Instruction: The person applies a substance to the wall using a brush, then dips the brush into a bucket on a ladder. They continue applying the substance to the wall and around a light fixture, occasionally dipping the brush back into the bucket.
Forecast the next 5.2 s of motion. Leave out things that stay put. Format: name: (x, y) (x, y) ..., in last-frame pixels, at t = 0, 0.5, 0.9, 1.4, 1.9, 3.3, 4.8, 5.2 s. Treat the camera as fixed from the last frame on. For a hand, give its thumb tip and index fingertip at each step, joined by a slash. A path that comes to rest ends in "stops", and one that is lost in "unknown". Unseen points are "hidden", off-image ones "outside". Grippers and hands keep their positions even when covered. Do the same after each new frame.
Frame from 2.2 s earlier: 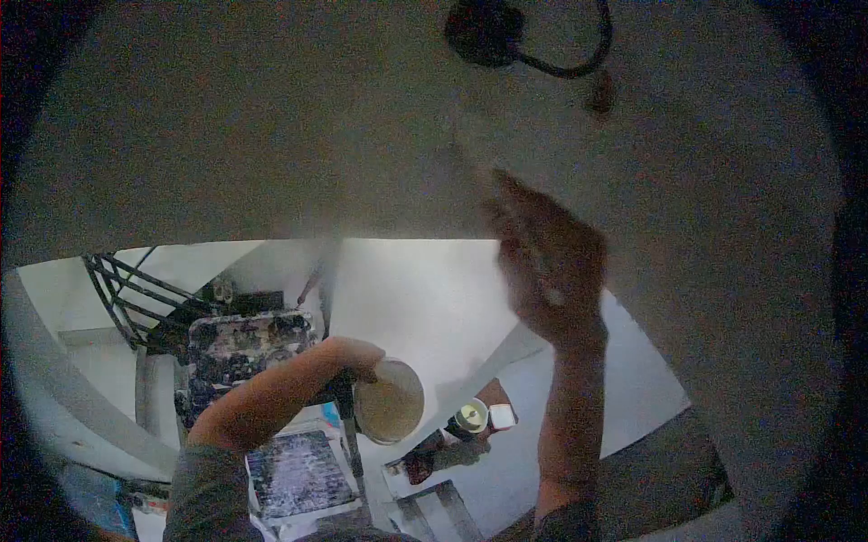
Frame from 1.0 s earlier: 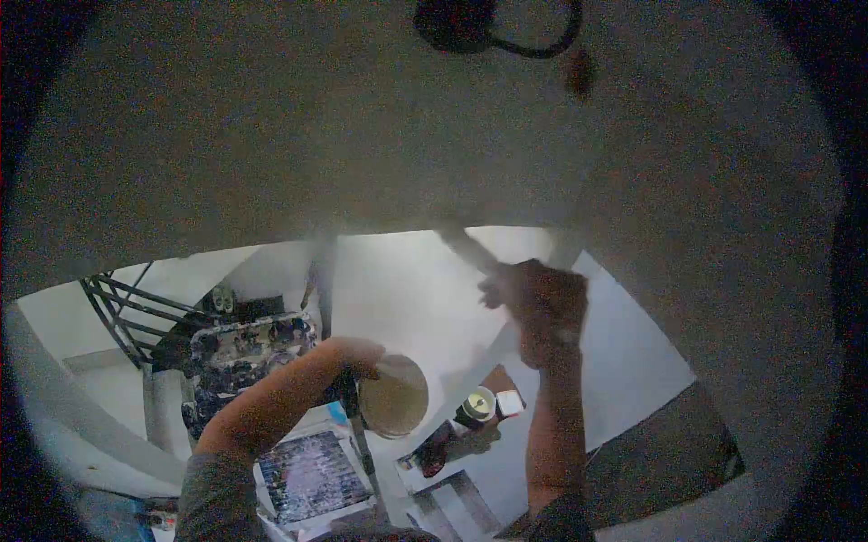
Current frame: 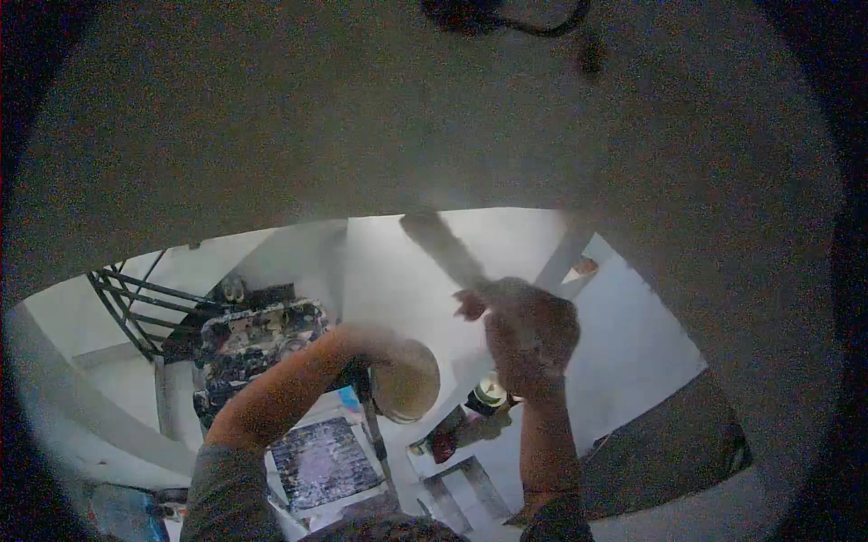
paintbrush: (468, 274) (465, 227) (423, 231) (436, 274) (445, 295) (529, 226) (468, 291) (460, 297)
left hand: (383, 367)/(384, 348) (391, 364)/(393, 333) (384, 368)/(384, 354) (386, 367)/(390, 346) (380, 359)/(381, 348) (387, 364)/(388, 344) (383, 359)/(381, 337) (388, 358)/(386, 348)
right hand: (479, 320)/(466, 290) (449, 281)/(460, 236) (396, 267)/(407, 237) (436, 318)/(429, 284) (447, 322)/(436, 287) (565, 246)/(539, 223) (459, 303)/(459, 295) (466, 309)/(459, 296)

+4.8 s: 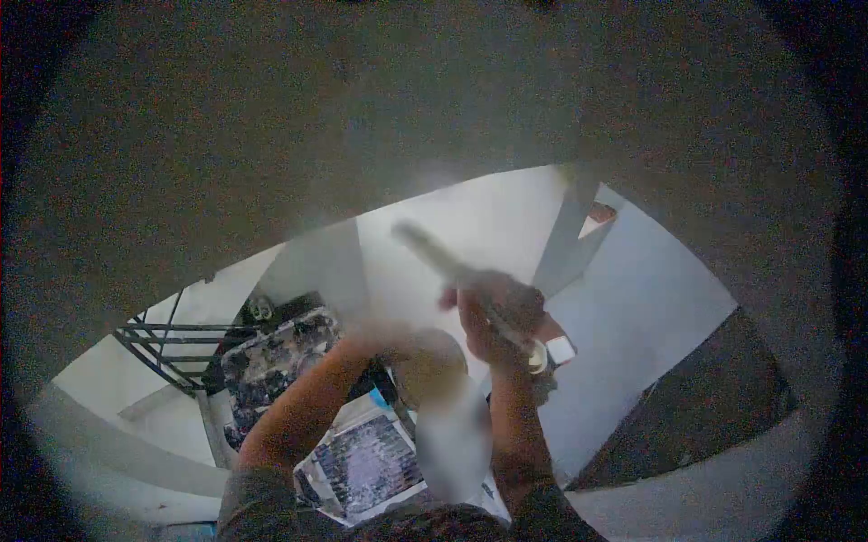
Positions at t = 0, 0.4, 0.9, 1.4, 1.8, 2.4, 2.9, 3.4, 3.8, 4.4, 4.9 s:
white paint bucket: (429, 369) (430, 370) (430, 371) (434, 371) (427, 372) (448, 370) (439, 365) (453, 361) (474, 388) (401, 486) (358, 457)
paintbrush: (461, 278) (452, 287) (481, 251) (524, 419) (498, 449) (477, 416) (453, 355) (503, 383) (476, 418) (434, 466) (384, 458)
left hand: (405, 355)/(399, 332) (406, 355)/(404, 344) (405, 359)/(402, 341) (409, 354)/(408, 331) (414, 357)/(425, 338) (427, 346)/(435, 308) (429, 338)/(430, 305) (432, 333)/(440, 295) (428, 320)/(433, 290) (272, 356)/(261, 341) (241, 394)/(219, 379)
right hand: (453, 294)/(452, 285) (459, 301)/(453, 286) (470, 268)/(456, 272) (516, 406)/(504, 398) (533, 459)/(505, 451) (482, 415)/(478, 407) (452, 365)/(450, 356) (489, 376)/(496, 364) (505, 404)/(511, 394) (428, 476)/(428, 469) (373, 455)/(383, 451)

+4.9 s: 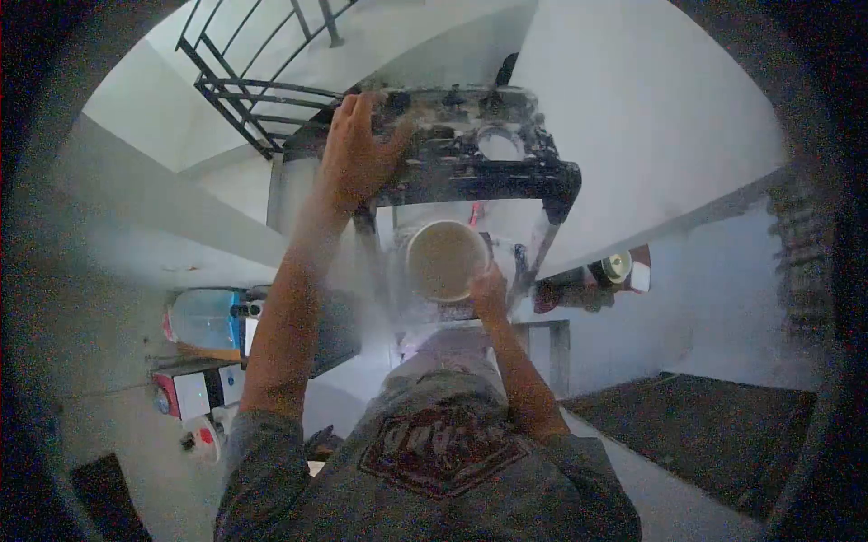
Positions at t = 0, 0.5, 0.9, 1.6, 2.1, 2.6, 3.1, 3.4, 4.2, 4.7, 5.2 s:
paintbrush: (481, 274) (480, 283) (449, 266) (454, 253) (486, 273) (489, 281) (485, 283) (492, 290) hidden hidden hidden
left hand: (404, 124)/(377, 99) (410, 131)/(365, 94) (417, 132)/(369, 98) (402, 124)/(382, 107) (401, 127)/(368, 111) (399, 126)/(374, 120) (397, 129)/(364, 118) (397, 129)/(363, 118) (384, 125)/(360, 115) (388, 129)/(365, 122) (394, 127)/(364, 122)
right hand: (474, 265)/(483, 266) (475, 277)/(490, 279) (447, 265)/(458, 267) (446, 273)/(455, 273) (501, 282)/(500, 281) (507, 285)/(505, 299) (507, 291)/(501, 301) (508, 301)/(505, 304) unknown

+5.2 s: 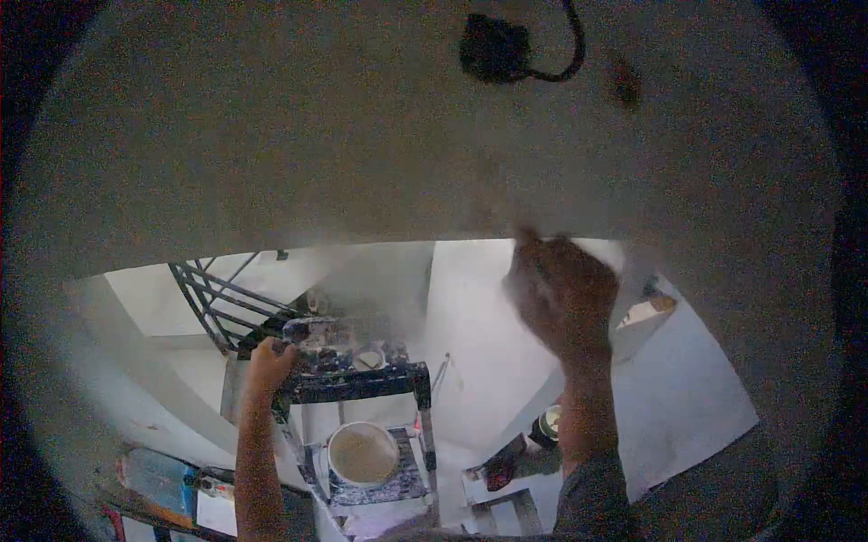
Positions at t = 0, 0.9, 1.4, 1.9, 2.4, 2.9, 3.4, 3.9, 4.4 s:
paintbrush: (515, 228) (510, 304) (550, 274) (528, 248) (554, 209) (572, 218) (591, 216) (555, 209) (530, 233)
right hand: (512, 272)/(515, 231) (527, 341)/(529, 321) (571, 300)/(565, 279) (530, 270)/(536, 241) (553, 221)/(554, 196) (571, 228)/(568, 203) (582, 239)/(581, 211) (542, 238)/(548, 201) (518, 258)/(534, 207)

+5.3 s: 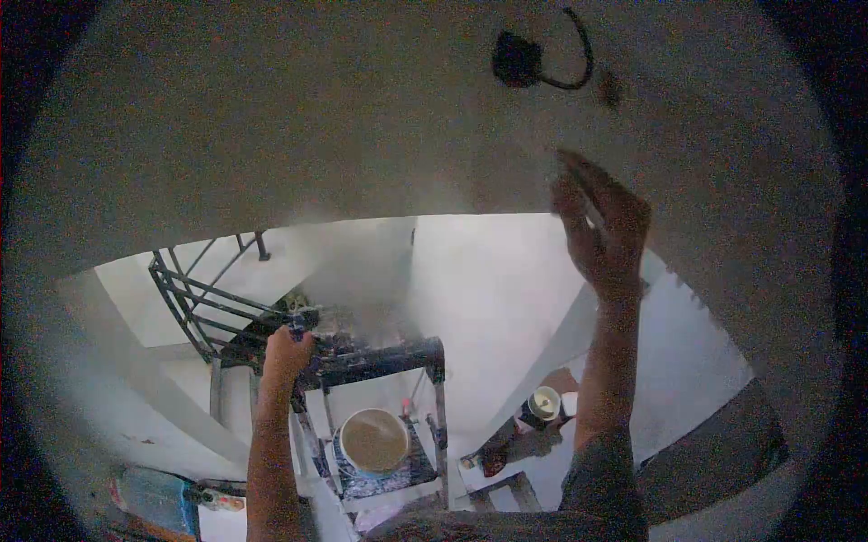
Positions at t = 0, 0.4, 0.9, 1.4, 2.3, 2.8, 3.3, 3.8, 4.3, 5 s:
paintbrush: (560, 169) (554, 171) (524, 148) (559, 129) (517, 185) (533, 135) (525, 158) (540, 188) (557, 230) (396, 436)
right hand: (561, 187)/(562, 163) (554, 193)/(553, 164) (529, 162)/(526, 137) (571, 163)/(567, 137) (521, 205)/(514, 183) (561, 134)/(540, 128) (553, 172)/(539, 174) (556, 194)/(542, 182) (552, 221)/(541, 216) (392, 441)/(395, 434)

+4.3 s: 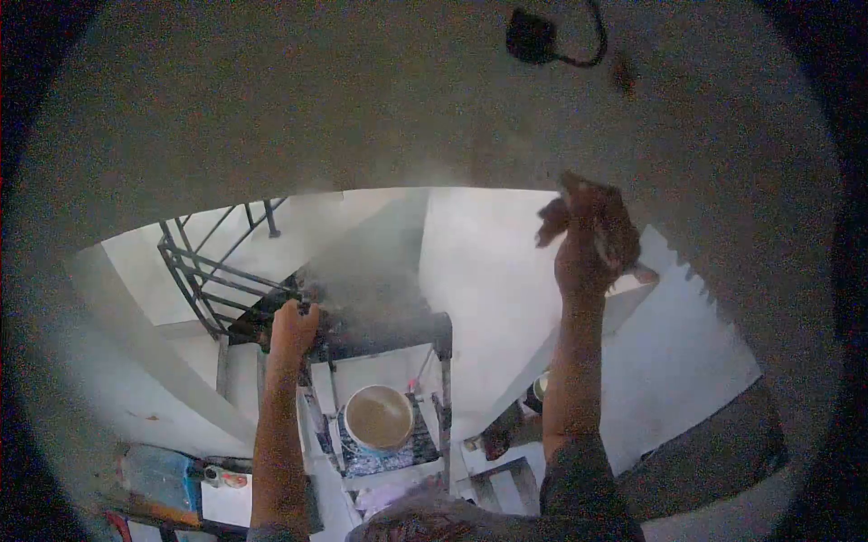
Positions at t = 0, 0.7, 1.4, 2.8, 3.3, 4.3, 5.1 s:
paintbrush: (572, 198) (400, 413) (388, 410) (396, 422) (396, 420) (381, 411) (476, 311)
right hand: (568, 188)/(557, 183) (397, 417)/(399, 411) (390, 410)/(395, 410) (405, 437)/(404, 427) (407, 433)/(405, 424) (376, 415)/(377, 414) (517, 334)/(507, 320)

